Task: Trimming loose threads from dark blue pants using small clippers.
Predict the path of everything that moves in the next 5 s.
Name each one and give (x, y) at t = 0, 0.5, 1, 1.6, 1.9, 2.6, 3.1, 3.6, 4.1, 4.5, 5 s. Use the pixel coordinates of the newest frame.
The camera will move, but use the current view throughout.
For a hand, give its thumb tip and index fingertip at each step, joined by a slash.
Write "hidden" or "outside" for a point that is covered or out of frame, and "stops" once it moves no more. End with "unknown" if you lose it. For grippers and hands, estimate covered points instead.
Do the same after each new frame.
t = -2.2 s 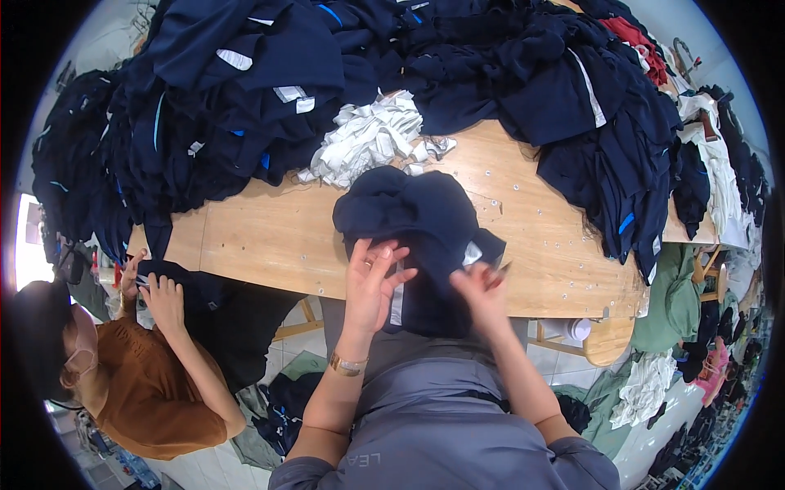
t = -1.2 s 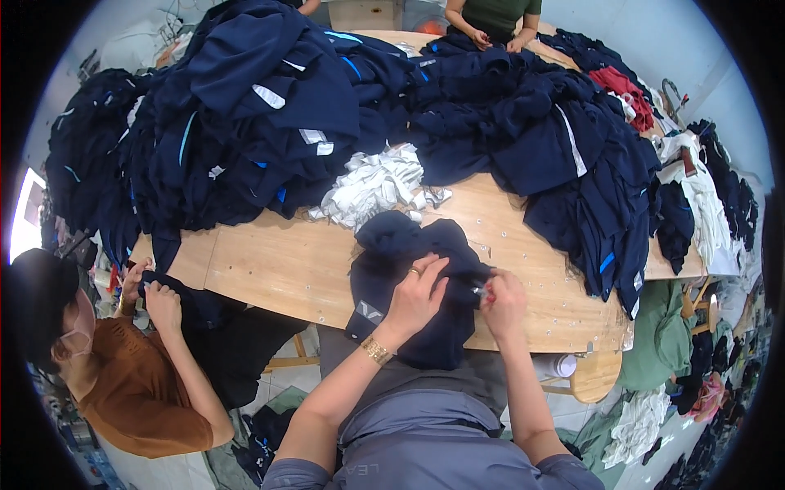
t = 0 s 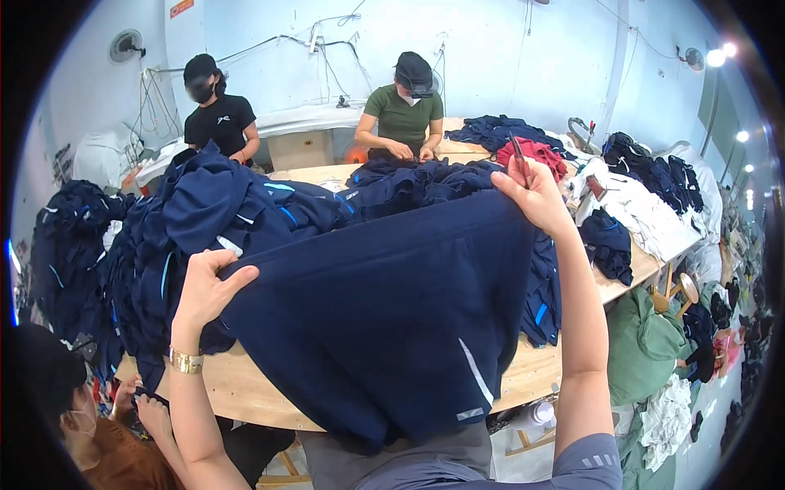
dark blue pants with white stripe: (383, 312) (379, 401) (367, 401) (366, 400) (368, 400) (375, 402) (356, 390) (370, 392) stops
small red thread clippers: (520, 159) (385, 303) (373, 358) (371, 371) (370, 374) (380, 366) (410, 372) (456, 338) (409, 368) (410, 386) (397, 374)
left hand: (252, 273)/(222, 284) (384, 376)/(383, 350) (347, 369)/(343, 352) (353, 375)/(345, 355) (356, 377)/(348, 357) (351, 393)/(357, 375) (293, 376)/(298, 358) (307, 376)/(297, 369) (388, 415)/(379, 409) (367, 405)/(361, 402) (341, 379)/(341, 379)
right hand: (490, 177)/(513, 186) (366, 321)/(398, 312) (352, 379)/(369, 366) (363, 380)/(384, 376) (363, 386)/(386, 377) (361, 381)/(375, 374) (400, 388)/(411, 376) (442, 346)/(453, 343) (389, 386)/(410, 379) (400, 397)/(411, 390) (379, 387)/(393, 380)

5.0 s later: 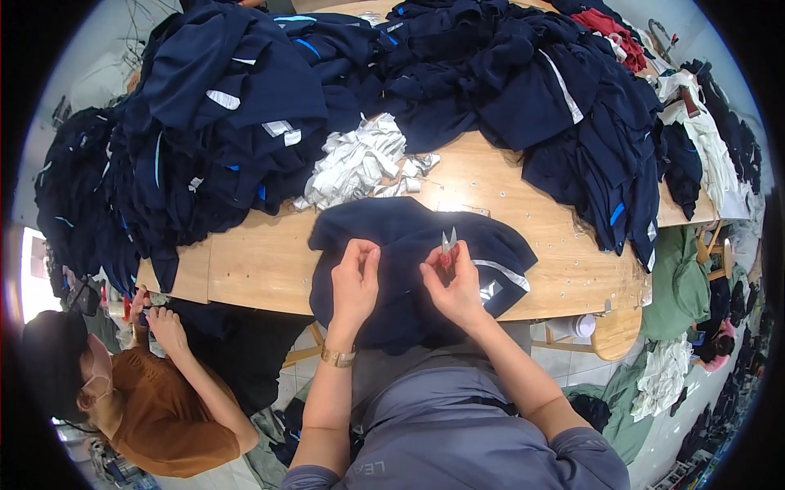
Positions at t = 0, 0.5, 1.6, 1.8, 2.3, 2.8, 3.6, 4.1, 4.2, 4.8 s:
dark blue pants with white stripe: (407, 269) (400, 269) (404, 278) (407, 276) (411, 276) (404, 269) (378, 271) (383, 266) stops
small red thread clippers: (448, 251) (424, 252) (418, 267) (499, 226) (525, 248) (547, 230) (468, 264) (465, 256) (461, 258) (445, 272)
left hand: (376, 252)/(376, 251) (381, 259)/(375, 250) (380, 257)/(370, 250) (340, 260)/(331, 252) (339, 240)/(326, 230) (452, 271)/(455, 256) (441, 329)/(429, 319) (382, 278)/(395, 274) (386, 282)/(397, 273) (403, 283)/(398, 270)
right hand: (423, 266)/(442, 259) (399, 274)/(417, 263) (413, 280)/(435, 273) (486, 234)/(498, 240) (506, 252)/(523, 255) (520, 237)/(534, 243) (447, 278)/(460, 275) (440, 270)/(450, 269) (433, 274)/(444, 271) (422, 285)/(433, 277)

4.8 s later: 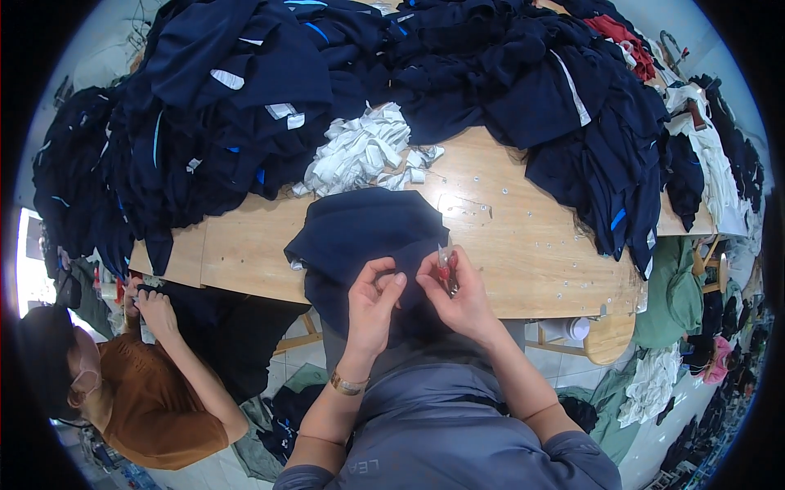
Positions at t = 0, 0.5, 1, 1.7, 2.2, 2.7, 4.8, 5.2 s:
small red thread clippers: (445, 267) (435, 277) (430, 279) (443, 267) (478, 236) (475, 243) (408, 267) (407, 266)
left hand: (402, 276)/(397, 262) (392, 266)/(387, 250) (395, 268)/(389, 250) (404, 276)/(397, 255) (454, 327)/(452, 320) (402, 278)/(405, 268) (379, 269)/(377, 251) (383, 271)/(382, 255)
right hand: (421, 278)/(432, 271) (427, 291)/(447, 283) (420, 295)/(446, 283) (431, 281)/(448, 279) (448, 247)/(467, 255) (438, 254)/(452, 251) (400, 286)/(426, 266) (401, 285)/(429, 266)

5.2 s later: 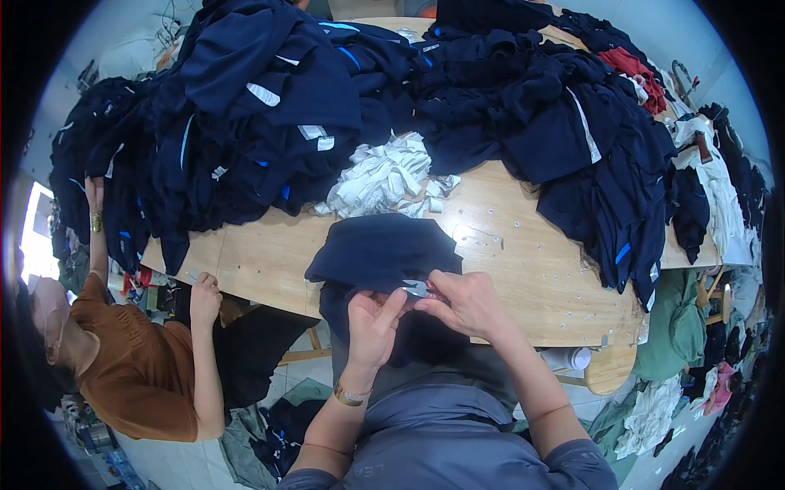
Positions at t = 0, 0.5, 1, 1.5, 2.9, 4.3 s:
small red thread clippers: (422, 289) (437, 278) (452, 280) (432, 289) (442, 275) (440, 284)
left hand: (399, 292)/(399, 277) (383, 284)/(390, 280) (392, 286)/(398, 281) (386, 283)/(391, 278) (390, 285)/(393, 276) (386, 284)/(384, 270)
right hand: (416, 306)/(442, 290) (425, 292)/(449, 284) (427, 279)/(425, 275) (422, 300)/(440, 289) (430, 286)/(445, 282) (426, 292)/(448, 291)

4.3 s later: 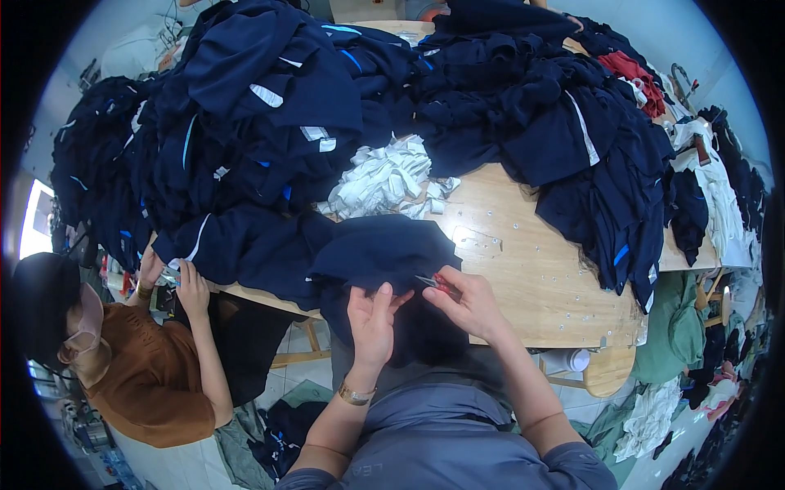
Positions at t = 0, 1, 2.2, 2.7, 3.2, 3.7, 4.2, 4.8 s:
dark blue pants with white stripe: (392, 277) (392, 279) (448, 275) (458, 278) (445, 259) (434, 256) (441, 248) (449, 237)
small red thread clippers: (439, 284) (472, 253) (633, 237) (504, 316) (537, 236) (517, 291) (519, 277) (528, 266)
left hand: (386, 284)/(384, 270) (409, 308)/(409, 308) (361, 289)/(342, 269) (368, 297)/(356, 280) (403, 306)/(386, 284) (310, 247)/(298, 234) (439, 305)/(445, 309) (430, 259)/(444, 270)
right hand: (426, 291)/(447, 291) (446, 265)/(464, 269) (609, 220)/(615, 235) (489, 314)/(501, 311) (512, 236)/(532, 240) (491, 282)/(504, 292) (495, 274)/(506, 283) (508, 266)/(511, 273)

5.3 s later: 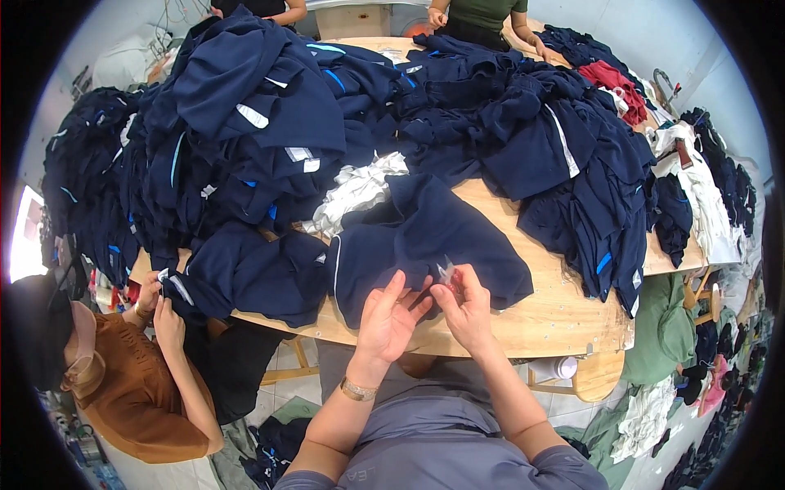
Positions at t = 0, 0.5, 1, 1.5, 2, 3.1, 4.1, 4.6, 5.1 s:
small red thread clippers: (445, 274) (459, 295) (432, 285) (434, 286) (432, 286) (433, 289) (472, 266) (475, 247) (468, 259)
left hand: (393, 275)/(414, 276) (388, 271)/(394, 294) (385, 272)/(395, 282) (388, 274)/(401, 287) (390, 277)/(406, 288) (391, 276)/(405, 292) (427, 302)/(419, 291) (403, 278)/(406, 284) (387, 264)/(391, 272)
right hand: (430, 285)/(443, 282) (438, 288)/(443, 291) (421, 294)/(441, 291) (422, 294)/(443, 294) (422, 295)/(442, 298) (423, 299)/(443, 298) (445, 286)/(458, 278) (441, 273)/(460, 267) (450, 272)/(464, 278)

